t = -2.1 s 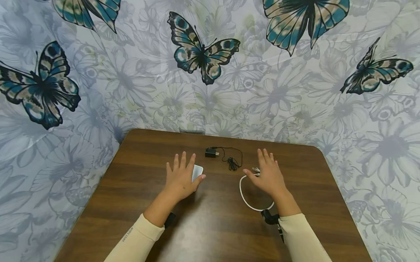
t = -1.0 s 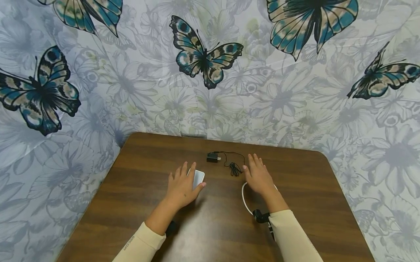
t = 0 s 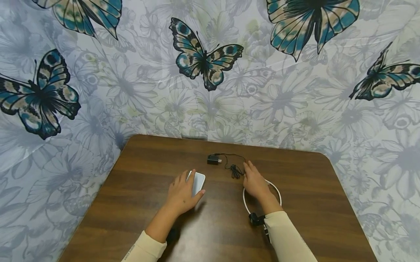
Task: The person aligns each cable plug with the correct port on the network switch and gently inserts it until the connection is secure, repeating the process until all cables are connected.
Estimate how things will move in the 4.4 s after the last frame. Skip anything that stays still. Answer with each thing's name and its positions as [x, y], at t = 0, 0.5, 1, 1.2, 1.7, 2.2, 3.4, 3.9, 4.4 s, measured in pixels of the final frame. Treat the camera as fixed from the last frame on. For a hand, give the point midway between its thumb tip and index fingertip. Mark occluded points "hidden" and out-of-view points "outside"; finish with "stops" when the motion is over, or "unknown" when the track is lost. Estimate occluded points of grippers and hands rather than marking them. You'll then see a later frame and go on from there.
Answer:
black power adapter with cable: [231, 167] [231, 167] [231, 167] [232, 168] [231, 170] [230, 171] [225, 169] stops
left hand: [199, 180] [200, 180] [204, 180] [206, 179] [208, 182] [212, 182] [220, 184] [221, 183] [221, 181]
right hand: [245, 169] [243, 170] [238, 172] [236, 174] [236, 179] [238, 180] [230, 175] [227, 176] [224, 179]

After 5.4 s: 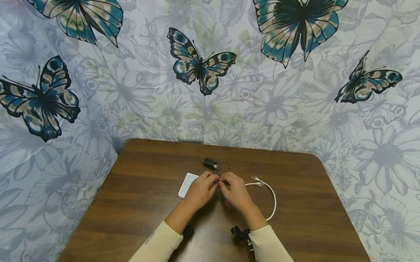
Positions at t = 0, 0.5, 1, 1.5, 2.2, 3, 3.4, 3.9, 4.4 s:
right hand: [219, 185] [225, 177] [230, 172] [225, 175] [221, 180] [224, 175] [225, 174] stops

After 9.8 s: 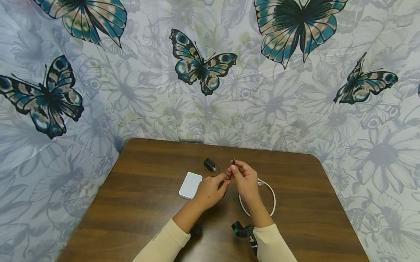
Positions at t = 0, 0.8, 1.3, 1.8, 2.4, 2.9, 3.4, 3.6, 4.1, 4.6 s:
black power adapter with cable: [219, 172] [220, 177] [216, 184] stops
left hand: [229, 183] [228, 180] [222, 181] [220, 179] [218, 178] [217, 178] [214, 181] [213, 182] stops

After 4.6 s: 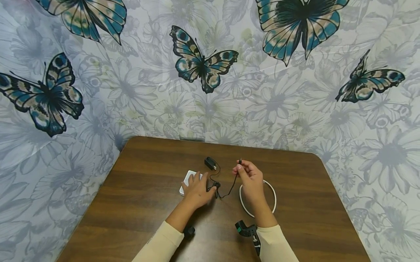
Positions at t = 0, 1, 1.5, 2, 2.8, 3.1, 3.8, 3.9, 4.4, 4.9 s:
small white network switch: [188, 180] [188, 180] [188, 180] [188, 180] [197, 176] [198, 174] [200, 173] [200, 174] [201, 176] [207, 174]
left hand: [211, 180] [206, 179] [203, 179] [201, 180] [197, 178] [197, 179] [197, 178] [197, 178] [198, 179] [201, 177]

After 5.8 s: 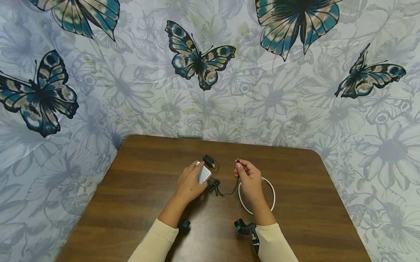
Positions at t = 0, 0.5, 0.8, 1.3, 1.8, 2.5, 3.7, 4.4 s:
small white network switch: [203, 175] [205, 173] [207, 173] [209, 172] [210, 171] [212, 171] [214, 173] [216, 176]
left hand: [204, 172] [206, 171] [208, 171] [210, 170] [211, 169] [213, 169] [216, 171] [218, 175]
right hand: [236, 164] [235, 164] [235, 164] [234, 166] [231, 167] [229, 169] [224, 173] [224, 174]

